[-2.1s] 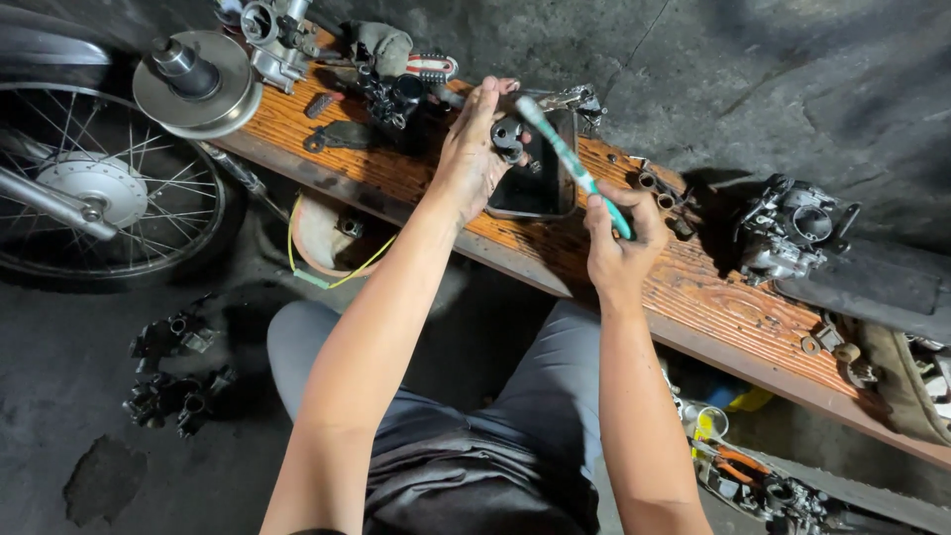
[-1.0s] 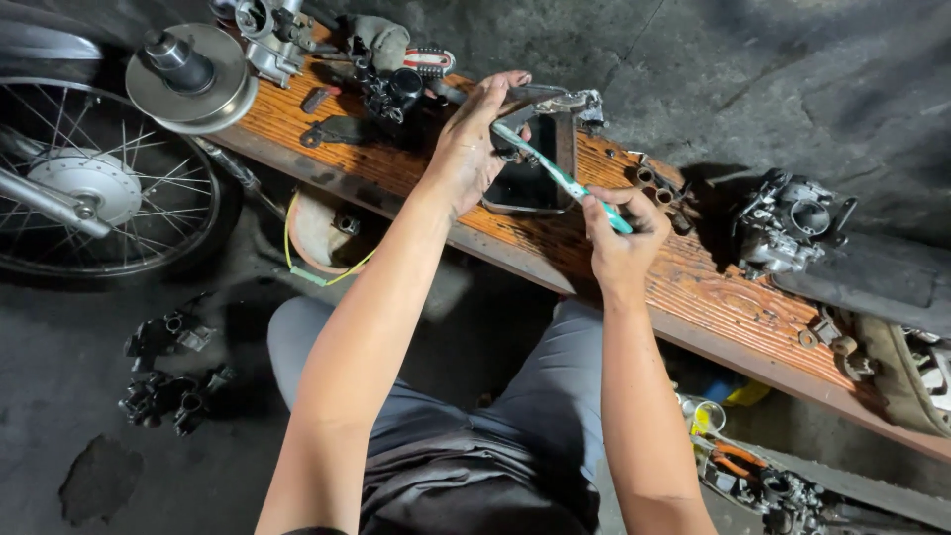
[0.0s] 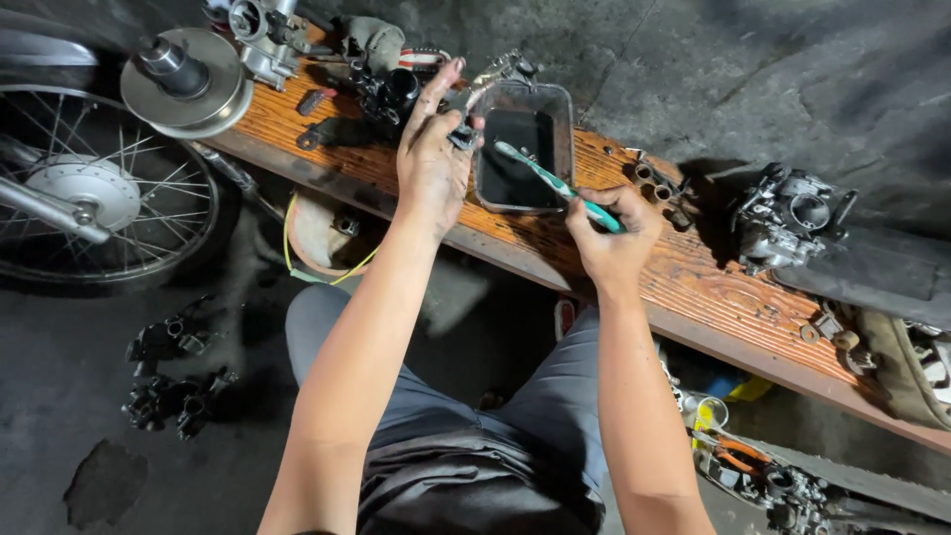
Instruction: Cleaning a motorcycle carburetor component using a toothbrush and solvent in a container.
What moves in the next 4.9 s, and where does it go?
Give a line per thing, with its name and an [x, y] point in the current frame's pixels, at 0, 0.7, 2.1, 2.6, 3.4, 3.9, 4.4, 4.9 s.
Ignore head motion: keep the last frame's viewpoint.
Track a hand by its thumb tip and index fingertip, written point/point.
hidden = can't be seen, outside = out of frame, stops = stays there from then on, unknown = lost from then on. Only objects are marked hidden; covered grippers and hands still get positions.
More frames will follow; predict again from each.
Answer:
teal and white toothbrush: [557, 184] [566, 170] [562, 153] [583, 145] [581, 156] [601, 137] [604, 133] [593, 132]
curved metal carburetor bracket: [478, 89] [473, 121] [463, 110] [466, 107] [474, 99] [475, 103] [522, 126] [587, 181]
left hand: [456, 122]/[455, 66] [465, 144]/[462, 111] [456, 131]/[459, 116] [454, 131]/[453, 113] [466, 127]/[466, 104] [465, 134]/[460, 103] [512, 152]/[512, 114] [554, 214]/[596, 217]
right hand: [578, 205]/[587, 202] [582, 203]/[591, 198] [569, 199]/[576, 193] [588, 203]/[599, 192] [606, 197]/[598, 171] [613, 187]/[618, 154] [604, 191]/[587, 164] [628, 192]/[602, 181]

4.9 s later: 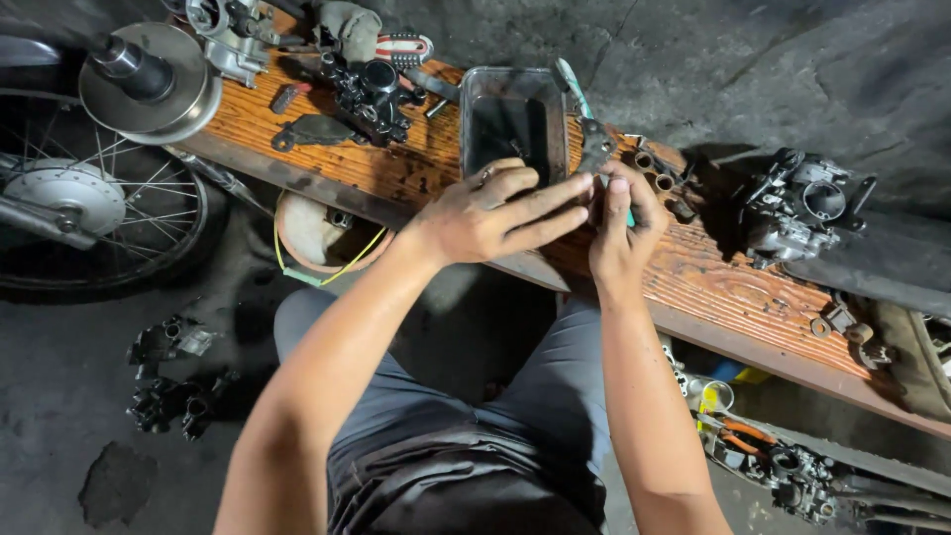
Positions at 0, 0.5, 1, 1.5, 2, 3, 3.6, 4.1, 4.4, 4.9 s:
teal and white toothbrush: [588, 117] [578, 160] [582, 151] [578, 126] [558, 135] [581, 176] [547, 162] [549, 167] [541, 164] [556, 155]
curved metal carburetor bracket: [582, 171] [578, 187] [581, 172] [584, 145] [560, 149] [475, 151] [484, 154] [485, 155] [483, 152] [479, 144]
left hand: [547, 208]/[592, 210] [546, 198]/[578, 203] [523, 156]/[513, 96] [557, 168]/[553, 153] [525, 146]/[535, 141] [470, 133]/[482, 121] [481, 149]/[487, 143] stops
right hand: [627, 181]/[599, 170] [613, 173]/[601, 176] [634, 160]/[619, 167] [631, 155]/[609, 154] [593, 167]/[579, 170] [614, 165]/[600, 186] [568, 189]/[575, 188] [567, 193]/[579, 192] [560, 194]/[572, 193] [583, 187]/[593, 194]

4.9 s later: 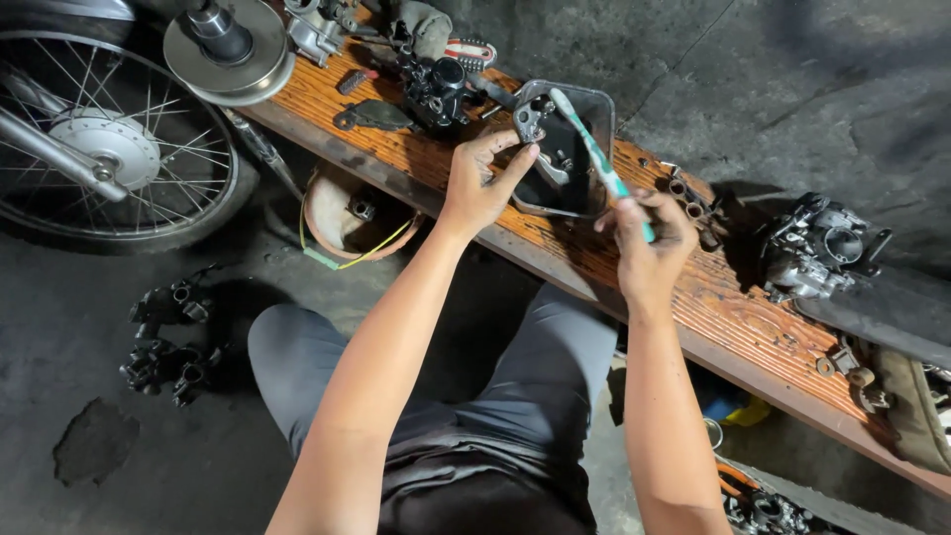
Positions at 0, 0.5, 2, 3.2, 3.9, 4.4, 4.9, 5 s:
teal and white toothbrush: [605, 165] [600, 162] [591, 173] [596, 173] [622, 156] [612, 166] [620, 171] [628, 167]
curved metal carburetor bracket: [536, 143] [538, 145] [530, 141] [523, 128] stops
left hand: [543, 151]/[542, 148] [540, 150]/[545, 153] [540, 151]/[541, 144] [508, 132]/[504, 119] stops
right hand: [627, 199]/[635, 207] [628, 194]/[619, 181] [605, 198]/[613, 199] [623, 203]/[623, 206] [640, 198]/[643, 194] [636, 197]/[637, 202] [638, 200]/[643, 207] [648, 199]/[648, 207]

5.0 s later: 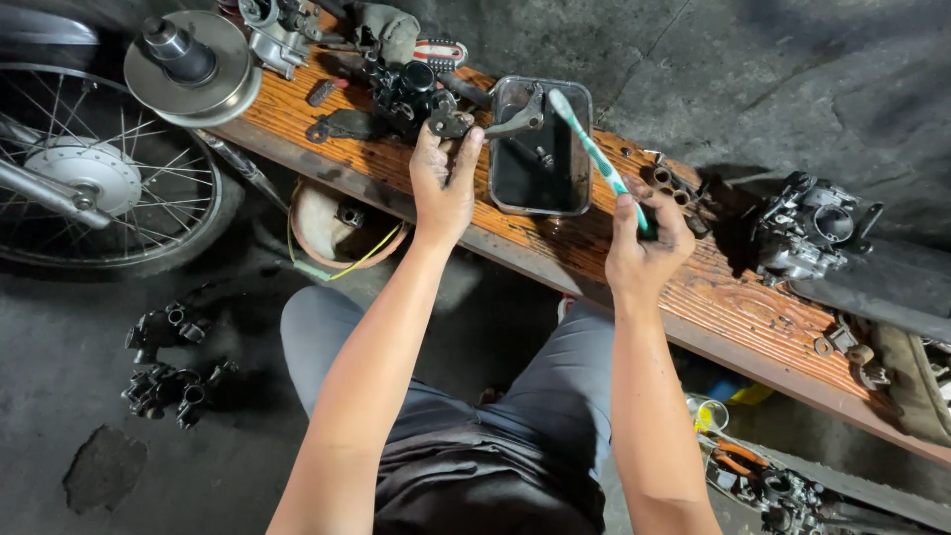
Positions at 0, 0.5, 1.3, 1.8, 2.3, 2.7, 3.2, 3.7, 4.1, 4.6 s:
teal and white toothbrush: [603, 162] [583, 174] [598, 185] [604, 172] [619, 165] [596, 173] [610, 173] [643, 169] [593, 181] [621, 180]
curved metal carburetor bracket: [496, 129] [494, 129] [513, 145] [513, 148] [520, 147] [513, 150] [513, 156] [517, 119] [475, 129] [505, 110]
left hand: [475, 131]/[472, 124] [472, 132]/[470, 124] [482, 153]/[518, 146] [477, 161]/[521, 151] [478, 162]/[519, 153] [482, 158]/[517, 153] [497, 153]/[515, 144] [519, 124]/[524, 100] [461, 108]/[485, 97] [506, 146]/[510, 109]
right hand: [625, 193]/[627, 201] [609, 197]/[617, 209] [637, 188]/[627, 203] [640, 199]/[634, 199] [643, 205]/[644, 201] [632, 202]/[629, 199] [648, 200]/[640, 199] [674, 211]/[676, 205] [630, 188]/[621, 196] [665, 210]/[654, 212]

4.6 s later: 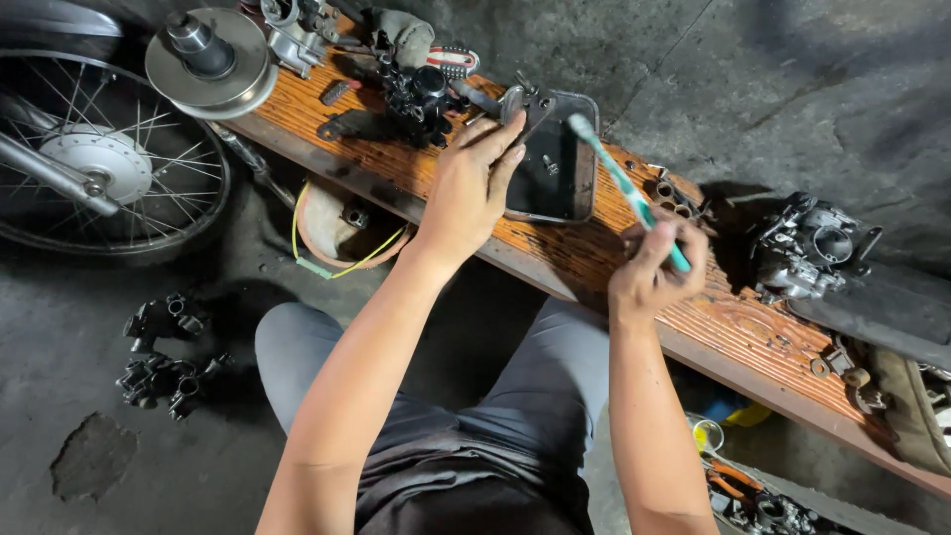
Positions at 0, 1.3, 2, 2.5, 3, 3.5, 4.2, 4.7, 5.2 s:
teal and white toothbrush: [632, 193] [599, 181] [607, 179] [603, 170] [596, 173] [584, 175] [635, 114] [607, 121] [611, 132]
curved metal carburetor bracket: [523, 119] [549, 125] [523, 118] [525, 131] [526, 145] [531, 148] [519, 97] [519, 88] [516, 100]
left hand: [522, 153]/[528, 118] [527, 131]/[533, 116] [517, 121]/[522, 96] [517, 126]/[522, 98] [519, 143]/[519, 114] [543, 170]/[530, 134] [507, 102]/[506, 66] [508, 102]/[509, 67] [502, 113]/[506, 81]
right hand: [674, 225]/[663, 226] [630, 223]/[630, 210] [628, 226]/[636, 215] [617, 214]/[629, 208] [610, 212]/[620, 200] [606, 213]/[603, 200] [644, 144]/[651, 143] [621, 156]/[629, 152] [621, 162]/[634, 159]

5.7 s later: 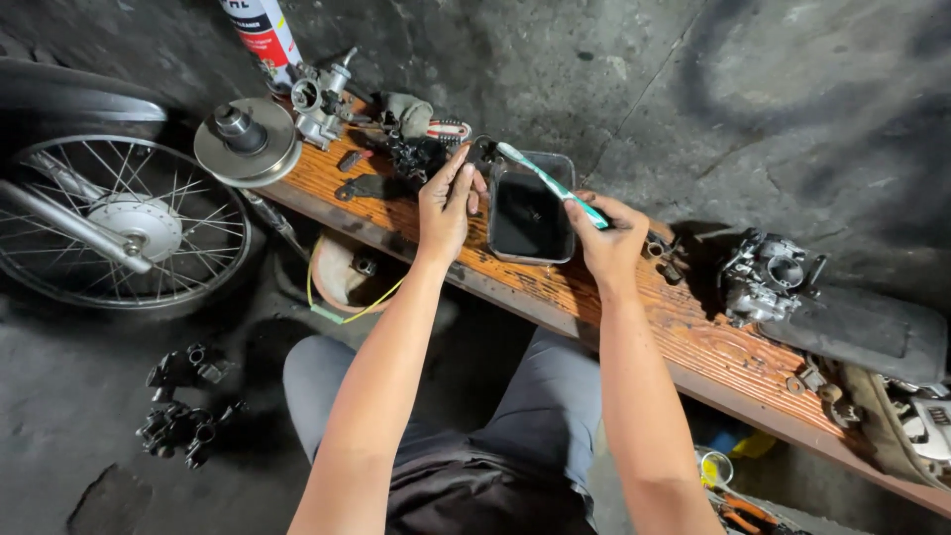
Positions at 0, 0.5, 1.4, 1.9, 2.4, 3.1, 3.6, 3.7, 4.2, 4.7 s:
teal and white toothbrush: [556, 186] [560, 179] [573, 173] [571, 174] [575, 182] stops
curved metal carburetor bracket: [481, 159] [483, 157] [479, 156] [495, 135] [496, 140] [479, 116] [486, 111] [488, 114] [490, 148] [486, 171]
left hand: [468, 169]/[469, 144] [470, 171]/[472, 148] [456, 169]/[468, 152] [499, 162]/[486, 122] [468, 160]/[498, 133] [458, 125]/[468, 118] [506, 128]/[496, 116] [501, 131]/[491, 98] [486, 135]/[482, 112] [483, 141]/[474, 101]
right hand: [565, 206]/[575, 203] [571, 202]/[579, 199] [588, 193]/[597, 192] [585, 194]/[592, 189] stops

